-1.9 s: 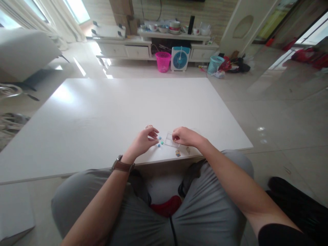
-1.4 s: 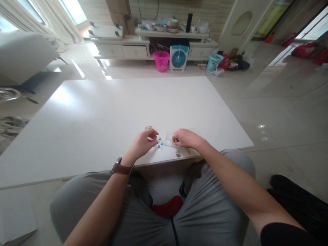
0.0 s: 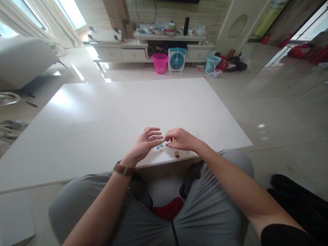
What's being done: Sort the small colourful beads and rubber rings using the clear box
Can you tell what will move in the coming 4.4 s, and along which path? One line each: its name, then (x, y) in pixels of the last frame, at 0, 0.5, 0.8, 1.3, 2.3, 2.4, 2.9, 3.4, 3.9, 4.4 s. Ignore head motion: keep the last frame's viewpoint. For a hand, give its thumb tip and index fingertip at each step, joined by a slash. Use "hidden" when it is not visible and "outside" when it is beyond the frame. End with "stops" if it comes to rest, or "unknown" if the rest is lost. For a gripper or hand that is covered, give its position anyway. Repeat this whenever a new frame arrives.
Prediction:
clear plastic compartment box: (171, 141) (171, 141) (171, 141) (171, 141) (171, 141) (171, 141) (171, 141) (170, 141) (166, 144) (163, 146)
lime green bead: hidden (162, 143) (175, 141) (174, 142) (173, 143) (173, 144) (172, 144) (172, 144) (169, 146) (166, 148)
left hand: (162, 141)/(159, 132) (163, 141)/(161, 131) (159, 136)/(158, 132) (159, 137)/(158, 134) (158, 136)/(157, 133) (158, 136)/(157, 133) (154, 138)/(154, 136) (154, 148)/(162, 145) (156, 147)/(158, 146) (148, 146)/(152, 145)
right hand: (168, 143)/(166, 144) (164, 143)/(162, 144) (177, 141)/(174, 141) (178, 144)/(173, 145) (177, 142)/(173, 144) (178, 143)/(175, 145) (177, 140)/(175, 140) (176, 144)/(173, 141) (172, 145)/(168, 143) (167, 148)/(167, 143)

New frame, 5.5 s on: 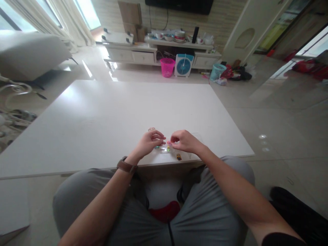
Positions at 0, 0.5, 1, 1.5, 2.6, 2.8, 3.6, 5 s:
left hand: (167, 141)/(164, 139) (163, 140)/(164, 140) (162, 149)/(164, 151) (154, 145)/(156, 146) (165, 145)/(164, 141) (166, 145)/(164, 141) (161, 149)/(163, 150) (155, 149)/(159, 147)
right hand: (172, 144)/(172, 145) (172, 148)/(173, 150) (173, 151)/(173, 154) (174, 147)/(174, 150) (165, 147)/(165, 148) (166, 147)/(166, 149) (173, 149)/(175, 152) (173, 145)/(176, 148)

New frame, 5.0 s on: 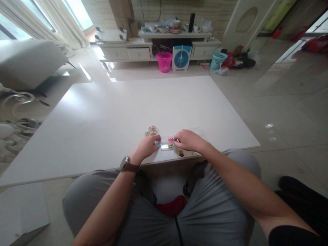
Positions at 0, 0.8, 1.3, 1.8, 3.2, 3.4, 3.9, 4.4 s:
blue bead: hidden (166, 139) hidden hidden (176, 145) (176, 145) (172, 147) (173, 148)
left hand: (157, 147)/(160, 144) (166, 141)/(165, 141) (170, 145)/(166, 144) (158, 146)/(160, 144) (159, 142)/(160, 142) (162, 142)/(163, 143) (170, 147)/(171, 147) (164, 155)/(168, 141)
right hand: (174, 142)/(177, 145) (169, 141)/(168, 142) (170, 142)/(168, 143) (175, 143)/(175, 145) (178, 140)/(178, 142) (181, 142)/(175, 140) (179, 140)/(176, 140) (176, 146)/(171, 146)

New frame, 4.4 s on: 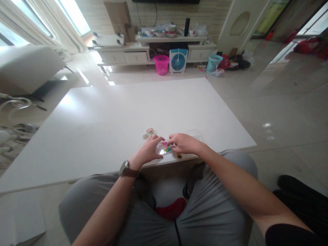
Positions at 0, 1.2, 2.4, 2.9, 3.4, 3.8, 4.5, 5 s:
left hand: (162, 157)/(165, 143) (145, 137)/(146, 136) (142, 139)/(144, 137) (143, 140)/(144, 138) (144, 142)/(146, 143) (146, 143)/(147, 146) (160, 150)/(161, 152) (162, 150)/(162, 151)

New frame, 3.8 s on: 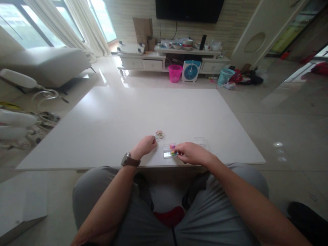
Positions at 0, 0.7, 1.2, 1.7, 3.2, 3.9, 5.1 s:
left hand: (154, 144)/(154, 147) (166, 153)/(167, 155) (168, 153)/(168, 154) (158, 143)/(160, 143) (153, 140)/(154, 139) (167, 152)/(167, 154) (165, 148)/(164, 150)

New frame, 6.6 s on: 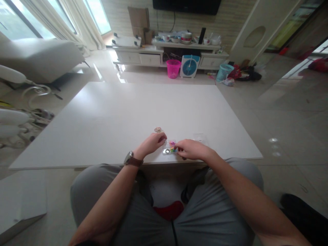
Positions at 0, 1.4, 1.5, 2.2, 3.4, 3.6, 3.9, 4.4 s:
left hand: (164, 141)/(166, 142) (168, 149)/(169, 150) (168, 149)/(169, 150) (168, 149)/(169, 152) (164, 148)/(166, 151) stops

